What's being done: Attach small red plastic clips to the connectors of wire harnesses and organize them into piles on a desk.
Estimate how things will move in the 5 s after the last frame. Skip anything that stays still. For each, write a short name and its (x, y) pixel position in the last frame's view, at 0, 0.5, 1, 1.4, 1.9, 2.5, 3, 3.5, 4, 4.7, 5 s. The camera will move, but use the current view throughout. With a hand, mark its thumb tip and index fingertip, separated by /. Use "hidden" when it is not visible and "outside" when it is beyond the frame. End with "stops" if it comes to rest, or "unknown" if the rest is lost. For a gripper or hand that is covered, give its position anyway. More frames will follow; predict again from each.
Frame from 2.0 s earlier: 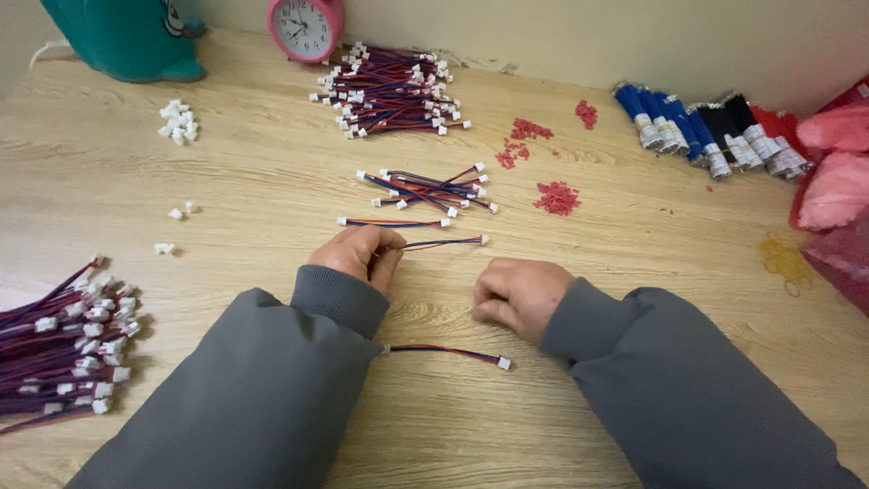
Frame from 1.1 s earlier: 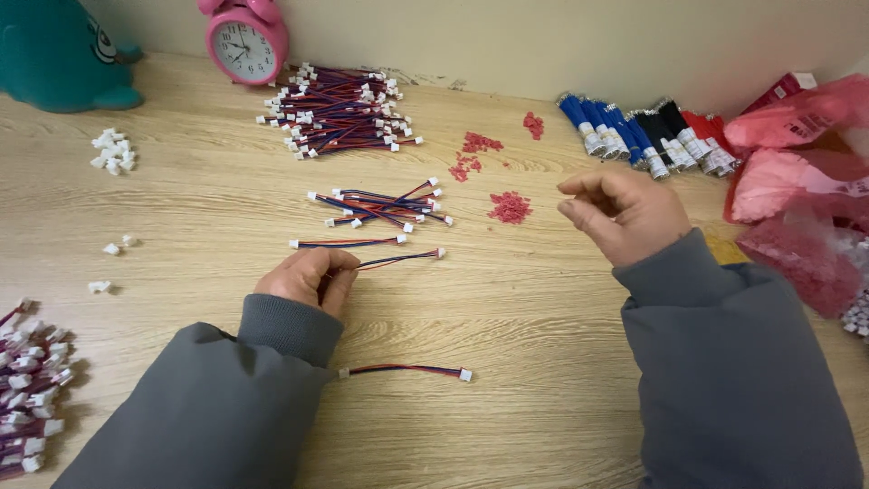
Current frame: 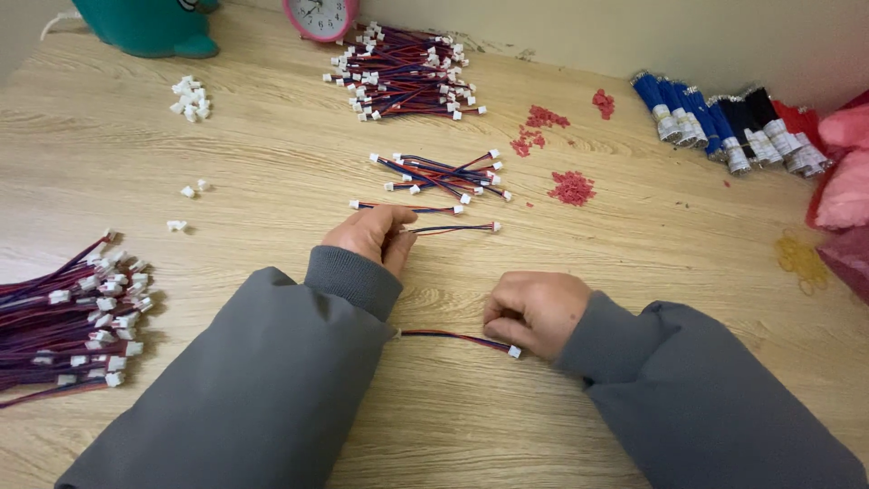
red and blue wire harness with white connectors: (443, 228) (439, 224) (430, 227) (429, 228) (430, 232) (428, 235) (426, 238) (426, 249) (463, 312) stops
red and blue wire harness with white connectors: (407, 208) (407, 208) (407, 208) (407, 208) (407, 208) (407, 208) (407, 208) (407, 208) (408, 213) (438, 206) (447, 213)
left hand: (408, 235)/(413, 220) (412, 229)/(417, 219) (411, 229)/(415, 216) (413, 226)/(412, 207) (420, 230)/(413, 209) (421, 235)/(415, 207) (418, 238)/(413, 203) (409, 229)/(407, 198) (360, 216)/(360, 209) (400, 225)/(398, 218) (405, 213)/(409, 209)
right hand: (484, 332)/(496, 326) (491, 261)/(491, 237) (452, 218)/(451, 210) (440, 237)/(444, 217) (433, 231)/(434, 219) (431, 235)/(435, 227) (440, 241)/(436, 232) (434, 252)/(429, 240) (555, 202)/(554, 190) (548, 180)/(553, 183) (494, 199)/(493, 191)

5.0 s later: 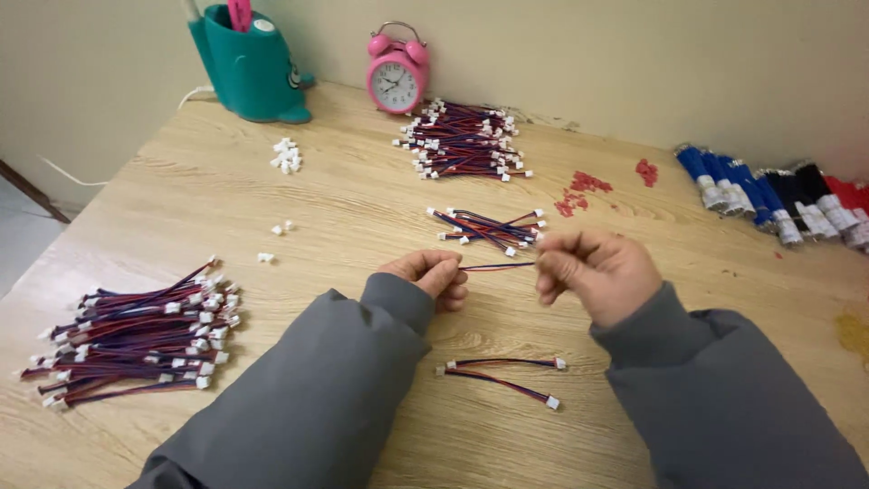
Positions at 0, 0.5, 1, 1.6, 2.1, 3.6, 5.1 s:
red and blue wire harness with white connectors: (496, 266) (483, 279) (482, 280) (485, 278) (482, 285) (493, 290) (472, 350)
red and blue wire harness with white connectors: hidden hidden hidden hidden hidden (489, 237) (480, 276)
left hand: (455, 263)/(458, 260) (463, 266)/(463, 271) (469, 270)/(465, 258) (475, 275)/(468, 255) (474, 274)/(468, 256) (444, 266)/(449, 254) (444, 270)/(449, 257)
right hand: (539, 256)/(538, 249) (502, 286)/(502, 270) (485, 286)/(487, 274) (484, 284)/(490, 274) (483, 284)/(482, 274) (494, 249)/(504, 246) (633, 271)/(617, 263)

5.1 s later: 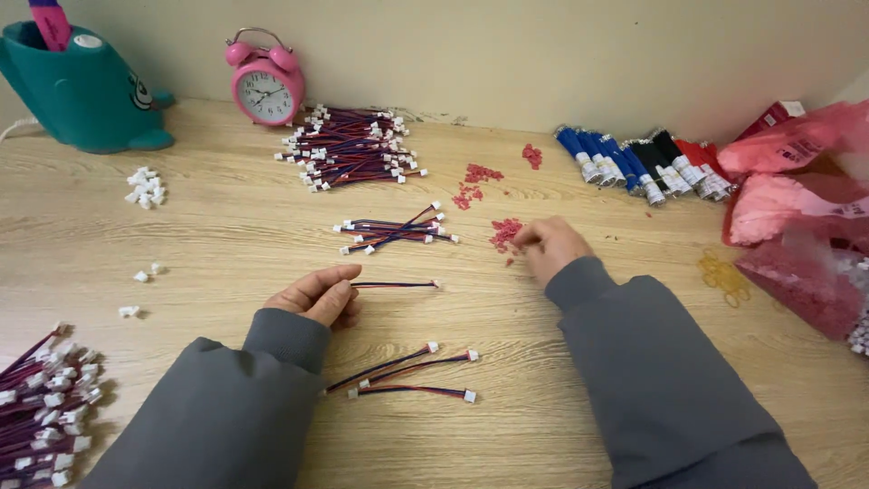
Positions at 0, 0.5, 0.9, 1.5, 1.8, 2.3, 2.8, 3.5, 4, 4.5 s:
red and blue wire harness with white connectors: (388, 284) (386, 275) (391, 277) (372, 279) (368, 284) (373, 284) (377, 289) (377, 295) (373, 294) (373, 286)
left hand: (349, 285)/(354, 270) (349, 284)/(358, 275) (354, 286)/(361, 277) (360, 285)/(364, 272) (360, 286)/(365, 273) (371, 288)/(370, 271) (375, 292)/(370, 269) (376, 296)/(367, 264) (371, 295)/(369, 268) (368, 287)/(372, 278)
right hand: (533, 251)/(519, 246) (516, 271)/(510, 261) (508, 261)/(511, 257) (386, 291)/(386, 268) (382, 292)/(379, 279) (380, 284)/(375, 275) (376, 293)/(376, 282) (386, 297)/(381, 287) (383, 298)/(376, 288) (387, 289)/(381, 278)

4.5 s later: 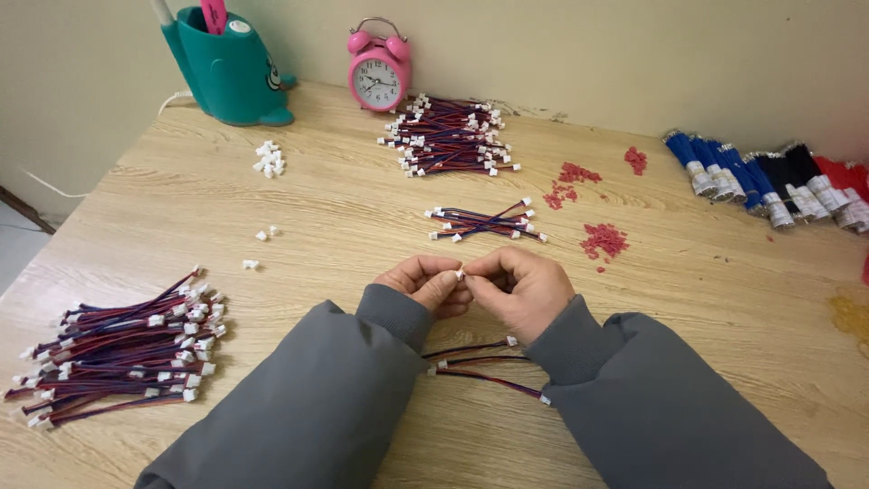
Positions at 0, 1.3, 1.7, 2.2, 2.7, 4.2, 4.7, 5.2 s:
red and blue wire harness with white connectors: (460, 274) (496, 306) (503, 344) stops
red and blue wire harness with white connectors: hidden hidden (478, 224) (470, 262) (492, 273) (484, 276) (472, 251) (475, 254)
left hand: (453, 275)/(457, 267) (450, 286)/(451, 279) (463, 289)/(459, 296) (438, 260)/(440, 253) (443, 277)/(446, 266) (438, 277)/(445, 266) (420, 257)/(426, 248) (423, 257)/(430, 248)
right hand: (474, 279)/(469, 268) (488, 208)/(489, 200) (484, 225)/(490, 221) (493, 267)/(499, 260) (571, 234)/(559, 228) (604, 267)/(607, 260) (565, 286)/(567, 280) (524, 278)/(526, 273)

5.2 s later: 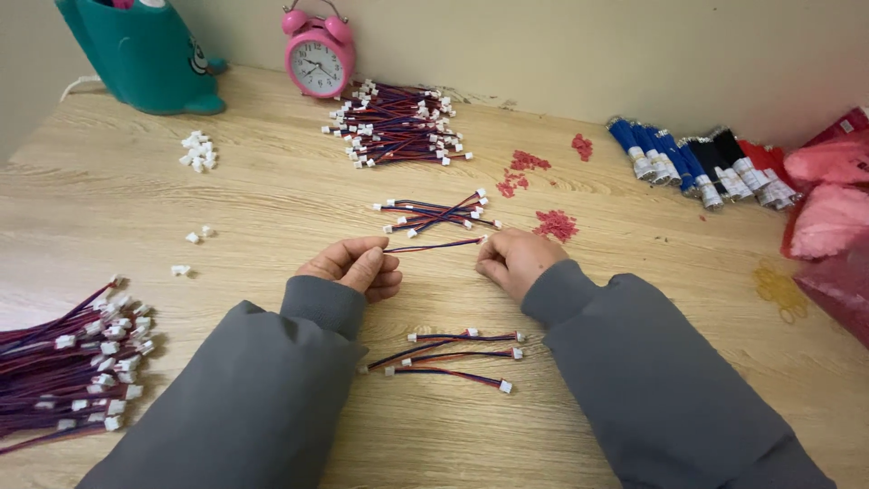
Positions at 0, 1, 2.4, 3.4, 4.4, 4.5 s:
red and blue wire harness with white connectors: (430, 246) (393, 258) (398, 261) (402, 269) (434, 289) (439, 313)
left hand: (377, 252)/(383, 242) (392, 250)/(392, 248) (396, 256)/(390, 243) (400, 261)/(393, 239) (424, 307)/(421, 289) (423, 310)/(427, 301)
right hand: (480, 268)/(482, 263) (412, 257)/(411, 243) (402, 262)/(403, 249) (413, 271)/(407, 264) (452, 214)/(456, 211) (458, 207)/(462, 206)

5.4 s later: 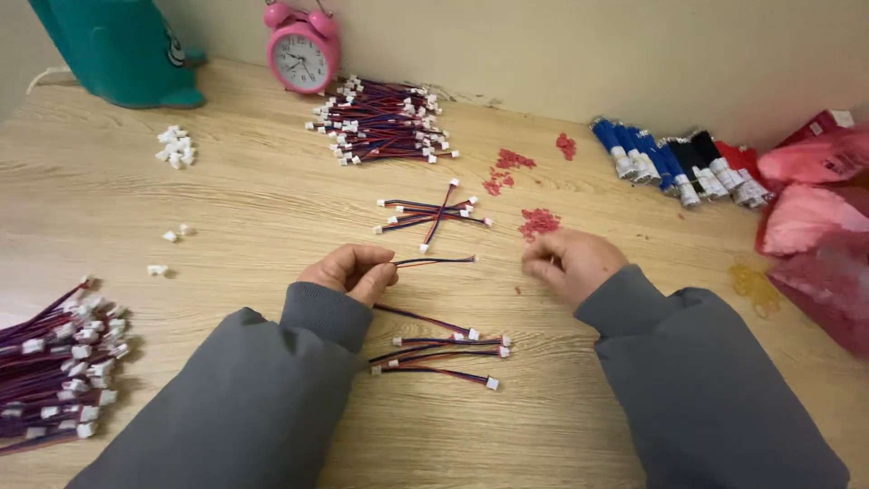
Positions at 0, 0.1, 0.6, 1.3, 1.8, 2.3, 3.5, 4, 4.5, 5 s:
red and blue wire harness with white connectors: (425, 259) (426, 266) (426, 267) (426, 267) (425, 268) (425, 267) (418, 258) (398, 254) (391, 257) (393, 260)
left hand: (396, 267)/(394, 255) (395, 270)/(396, 261) (399, 272)/(400, 264) (395, 271)/(399, 263) (397, 272)/(399, 264) (394, 271)/(396, 262) (387, 260)/(392, 253) (380, 255)/(384, 245) (388, 261)/(383, 241) (388, 260)/(384, 240)
right hand: (525, 275)/(529, 267) (521, 287)/(527, 277) (514, 288)/(522, 288) (515, 272)/(523, 264) (511, 276)/(507, 261) (513, 266)/(512, 259) (467, 283)/(464, 273) (408, 262)/(410, 241) (395, 263)/(385, 256) (397, 266)/(400, 258)

